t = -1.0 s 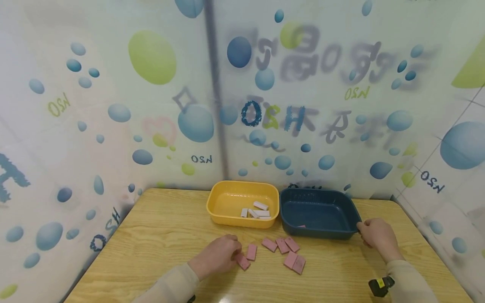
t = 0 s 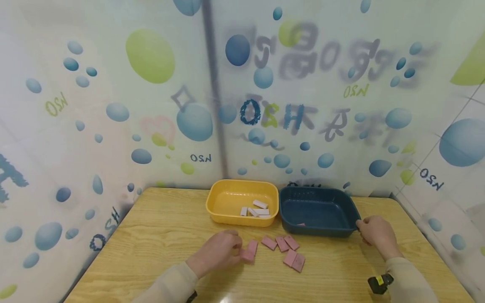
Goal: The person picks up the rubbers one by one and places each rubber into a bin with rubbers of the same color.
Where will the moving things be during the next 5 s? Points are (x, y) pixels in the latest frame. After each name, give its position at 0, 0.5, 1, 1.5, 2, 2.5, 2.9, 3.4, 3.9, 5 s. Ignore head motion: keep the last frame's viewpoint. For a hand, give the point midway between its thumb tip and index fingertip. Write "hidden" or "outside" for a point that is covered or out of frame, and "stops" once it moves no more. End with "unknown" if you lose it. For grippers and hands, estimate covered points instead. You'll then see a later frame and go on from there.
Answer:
pink rectangular eraser: (247, 255) (255, 247) (267, 240) (275, 234) (282, 228) (286, 223) (289, 222) (292, 221) stops
left hand: (237, 255) (249, 249) (257, 243) (266, 237) (272, 231) (277, 227) (279, 226) (283, 226) (287, 222) (279, 220)

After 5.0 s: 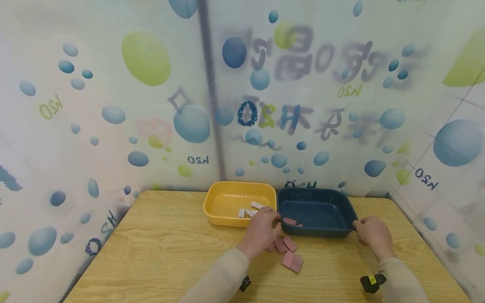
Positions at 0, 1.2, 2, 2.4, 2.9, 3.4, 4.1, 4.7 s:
left hand: (276, 222) (250, 234) (246, 247) (245, 248) stops

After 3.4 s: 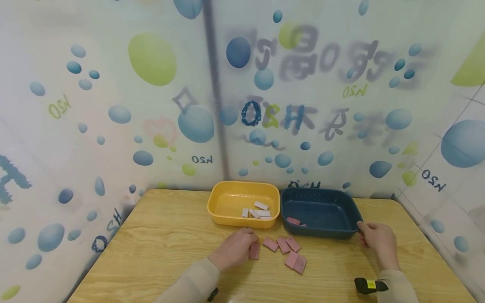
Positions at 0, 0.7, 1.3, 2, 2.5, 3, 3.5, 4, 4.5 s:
pink rectangular eraser: (255, 251) (256, 254) (256, 251) (266, 240) (275, 230) (283, 223) (291, 219) (295, 217) (301, 218)
left hand: (250, 251) (248, 252) (249, 251) (257, 241) (267, 232) (276, 224) (283, 220) (287, 218) (293, 218)

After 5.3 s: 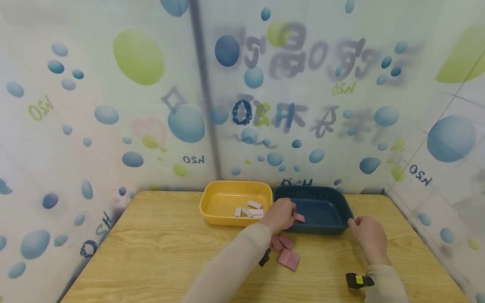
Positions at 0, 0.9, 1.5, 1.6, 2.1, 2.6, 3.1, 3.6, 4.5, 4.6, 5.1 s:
left hand: (291, 217) (294, 215) (291, 209) (289, 209) (281, 212) (276, 216) (270, 222) (266, 227) (261, 237) (260, 236) (259, 241)

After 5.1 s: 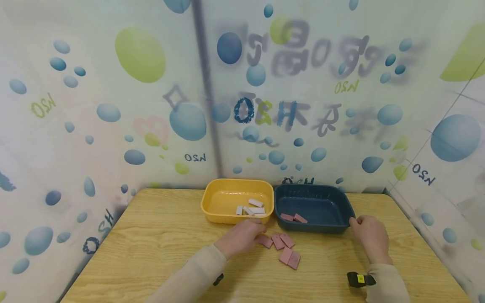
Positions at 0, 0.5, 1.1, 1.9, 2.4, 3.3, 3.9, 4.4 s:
pink rectangular eraser: (265, 241) (265, 241) (265, 241) (266, 241) (265, 241) (266, 237) (265, 232) (265, 227)
left hand: (261, 239) (257, 240) (256, 241) (256, 240) (254, 239) (256, 237) (256, 234) (257, 228)

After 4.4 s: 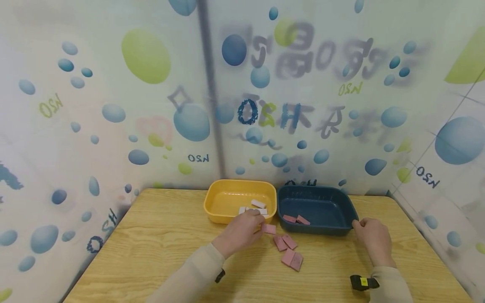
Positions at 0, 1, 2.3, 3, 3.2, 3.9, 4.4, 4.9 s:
pink rectangular eraser: (268, 228) (278, 222) (289, 216) (290, 213) (290, 212) (293, 213) stops
left hand: (260, 229) (270, 222) (281, 216) (283, 212) (283, 210) (286, 209) (288, 209) (290, 209)

